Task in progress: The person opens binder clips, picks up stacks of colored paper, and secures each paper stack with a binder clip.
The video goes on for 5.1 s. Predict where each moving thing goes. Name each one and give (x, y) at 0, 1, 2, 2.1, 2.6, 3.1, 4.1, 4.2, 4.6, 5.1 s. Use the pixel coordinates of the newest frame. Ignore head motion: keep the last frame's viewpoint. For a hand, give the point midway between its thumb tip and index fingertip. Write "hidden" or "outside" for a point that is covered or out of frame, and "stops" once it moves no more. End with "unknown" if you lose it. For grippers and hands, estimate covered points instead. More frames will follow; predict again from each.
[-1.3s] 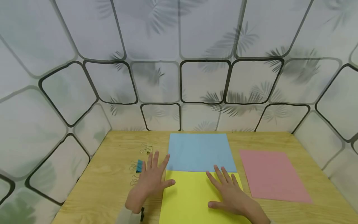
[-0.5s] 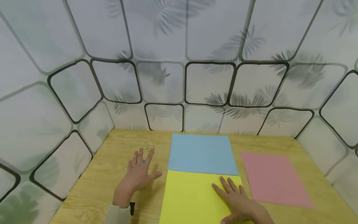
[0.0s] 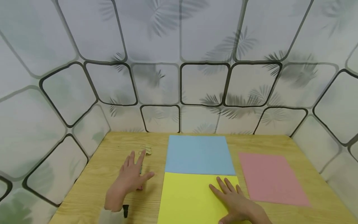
blue binder clip: (138, 166) (138, 166) (138, 166) (138, 166) (138, 166) (138, 166) (135, 167) (137, 164) (141, 156) (142, 155)
left hand: (150, 161) (148, 169) (148, 170) (147, 168) (137, 163) (131, 165) (127, 162) (129, 160) (132, 154) (138, 155)

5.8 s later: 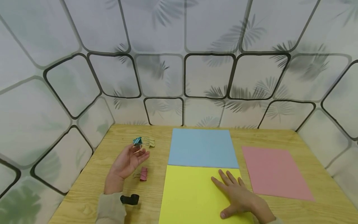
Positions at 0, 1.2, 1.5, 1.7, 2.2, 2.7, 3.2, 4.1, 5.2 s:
right hand: (215, 195) (215, 195) (216, 195) (215, 192) (226, 181) (230, 178) (231, 177) (233, 172) (240, 174)

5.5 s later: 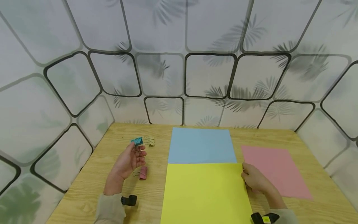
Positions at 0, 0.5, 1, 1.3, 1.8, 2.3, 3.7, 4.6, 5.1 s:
blue binder clip: (137, 141) (137, 141) (135, 141) (135, 141) (137, 141) (139, 142) (154, 155) (159, 162) (161, 162)
yellow paper stack: (206, 193) (207, 189) (205, 181) (205, 179) (207, 176) (209, 169) (212, 169) stops
left hand: (140, 145) (140, 145) (138, 144) (138, 144) (138, 144) (138, 145) (144, 158) (150, 162) (152, 162)
right hand: (242, 173) (239, 165) (238, 160) (239, 158) (241, 154) (245, 147) (250, 146) stops

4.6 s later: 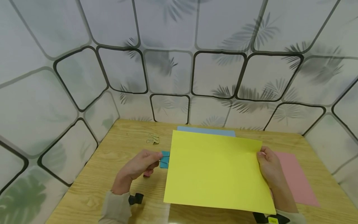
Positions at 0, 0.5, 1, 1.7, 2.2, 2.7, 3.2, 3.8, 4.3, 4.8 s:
blue binder clip: (164, 160) (166, 160) (168, 163) (165, 155) (164, 154) (164, 152) (166, 150) stops
yellow paper stack: (217, 171) (217, 172) (218, 173) (215, 167) (216, 168) (216, 167) (217, 164) stops
left hand: (155, 159) (157, 160) (163, 162) (163, 153) (162, 151) (161, 149) stops
right hand: (256, 149) (255, 149) (256, 149) (255, 145) (251, 148) (247, 155) (249, 152) stops

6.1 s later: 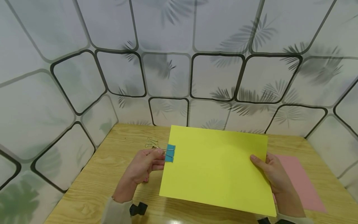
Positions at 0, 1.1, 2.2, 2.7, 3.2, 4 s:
blue binder clip: (170, 153) (172, 156) (171, 160) (171, 167) (171, 172) (170, 177)
yellow paper stack: (217, 168) (219, 167) (217, 168) (216, 173) (215, 178) (214, 186)
left hand: (164, 152) (163, 154) (163, 160) (163, 167) (163, 174) (163, 177)
right hand: (249, 153) (252, 153) (249, 157) (247, 161) (247, 169) (246, 177)

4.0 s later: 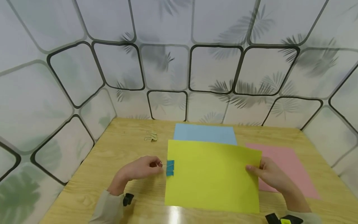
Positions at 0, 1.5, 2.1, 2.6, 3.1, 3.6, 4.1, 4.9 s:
yellow paper stack: (213, 175) (212, 173) (211, 177) (211, 180) (211, 182) (211, 183) (211, 184) (210, 186)
left hand: (163, 168) (161, 164) (162, 168) (163, 171) (163, 172) (164, 174) (164, 174) (162, 176)
right hand: (244, 166) (248, 165) (247, 170) (248, 174) (249, 177) (249, 179) stops

